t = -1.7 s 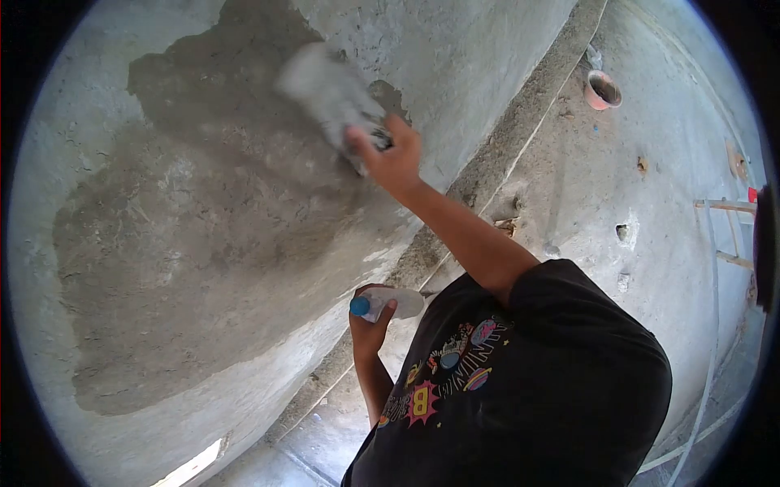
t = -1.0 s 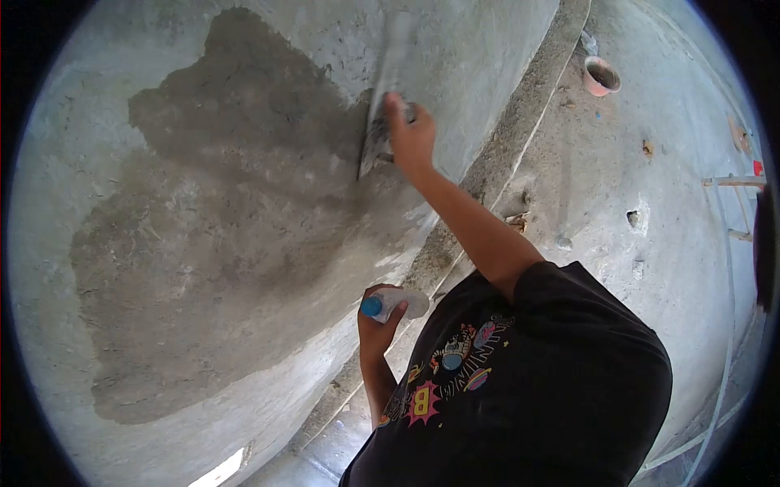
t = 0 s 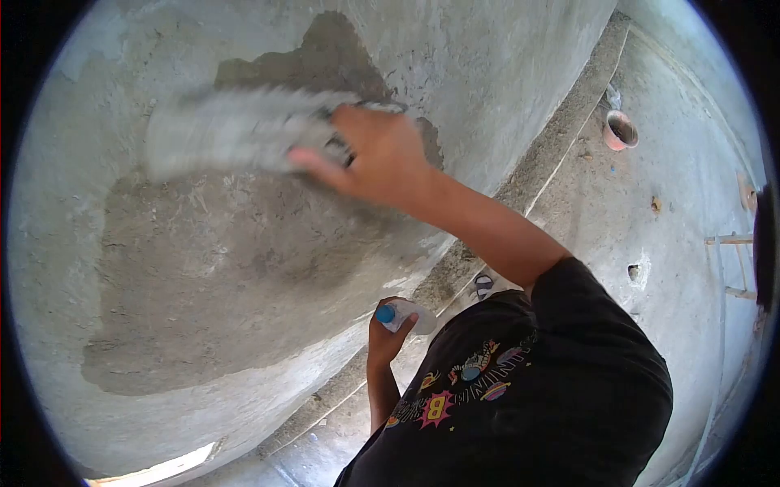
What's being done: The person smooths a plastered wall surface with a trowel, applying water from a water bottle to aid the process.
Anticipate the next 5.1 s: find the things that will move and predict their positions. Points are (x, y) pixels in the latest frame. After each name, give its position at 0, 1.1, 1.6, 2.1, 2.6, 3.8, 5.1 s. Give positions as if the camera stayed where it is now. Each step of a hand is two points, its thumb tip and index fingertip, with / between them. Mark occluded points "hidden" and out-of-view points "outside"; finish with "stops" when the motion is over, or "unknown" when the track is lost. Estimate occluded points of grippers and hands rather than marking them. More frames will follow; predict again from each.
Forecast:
metal plastering trowel: (268, 131) (375, 84) (346, 162) (563, 220) (383, 127) (390, 131) (418, 157)
clear water bottle with blue cap: (406, 317) (410, 320) (407, 326) (408, 333) (403, 339) (417, 323) (419, 329)
left hand: (416, 317)/(402, 303) (422, 321)/(408, 308) (420, 328)/(407, 315) (420, 331)/(405, 317) (413, 339)/(399, 326) (429, 325)/(414, 308) (432, 331)/(419, 316)
right hand: (313, 148)/(353, 126) (409, 119)/(425, 117) (378, 178)/(403, 171) (566, 207)/(560, 215) (422, 141)/(426, 154) (419, 137)/(421, 150) (430, 157)/(431, 172)

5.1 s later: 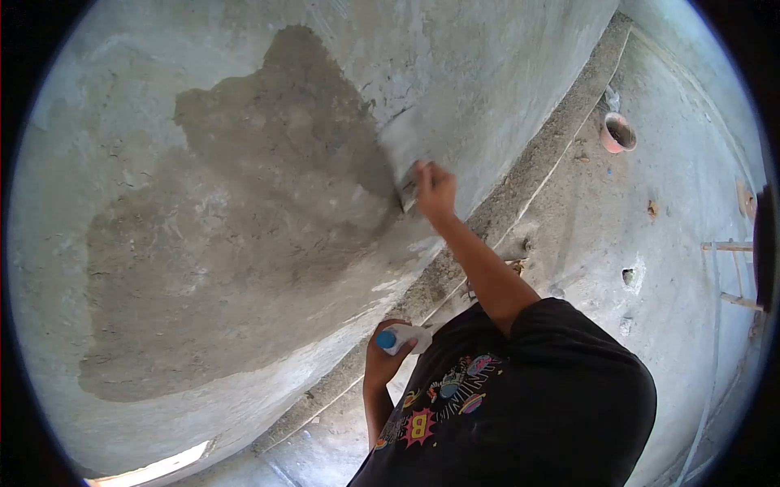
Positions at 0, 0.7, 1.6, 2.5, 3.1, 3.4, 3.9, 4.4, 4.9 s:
metal plastering trowel: (403, 164) (551, 266) (545, 341) (560, 334) (589, 297) (579, 287) (358, 122) (159, 303) (151, 293)
clear water bottle with blue cap: (403, 338) (412, 358) (423, 453) (446, 408) (499, 329) (435, 357) (338, 400) (345, 391) (337, 388)
left hand: (416, 341)/(403, 325) (425, 360)/(412, 343) (418, 452)/(414, 445) (427, 408)/(431, 395) (502, 324)/(491, 307) (429, 352)/(427, 344) (329, 394)/(327, 390) (335, 386)/(335, 383) (330, 382)/(328, 379)
right hand: (416, 165)/(417, 179) (547, 274)/(552, 274) (550, 357)/(556, 343) (569, 357)/(570, 355) (589, 321)/(589, 317) (576, 303)/(580, 301) (378, 125)/(374, 142) (199, 327)/(216, 300) (172, 327)/(195, 295)

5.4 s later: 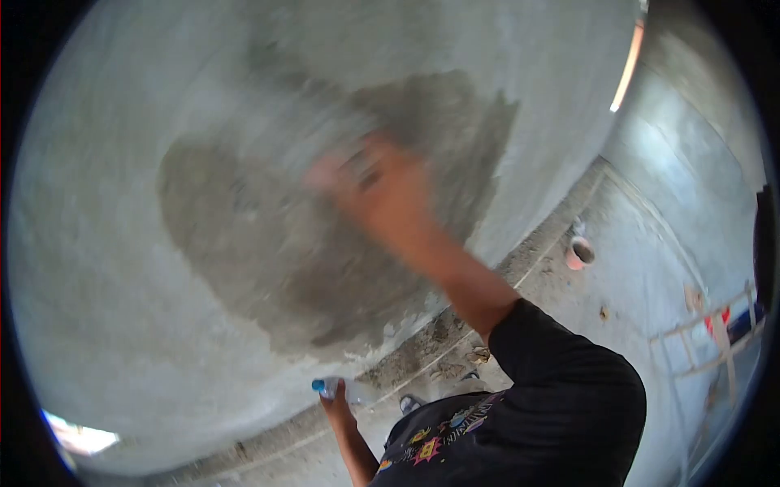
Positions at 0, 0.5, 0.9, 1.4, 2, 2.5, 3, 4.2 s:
metal plastering trowel: (311, 136) (312, 157) (266, 173) (301, 60) (294, 286) (456, 244) (350, 296) (434, 272)
clear water bottle with blue cap: (340, 390) (347, 382) (358, 367) (357, 360) (361, 380) (334, 431) (344, 400) (307, 465)
left hand: (342, 382)/(331, 378) (349, 373)/(339, 364) (364, 363)/(355, 356) (368, 362)/(358, 353) (366, 375)/(354, 369) (339, 421)/(329, 419) (338, 397)/(331, 393) (310, 458)/(301, 456)
right hand: (336, 174)/(366, 164) (357, 168)/(388, 142) (285, 199)/(326, 164) (334, 107)/(377, 98) (308, 304)/(334, 296) (456, 260)/(465, 258) (365, 298)/(370, 300) (436, 273)/(431, 281)

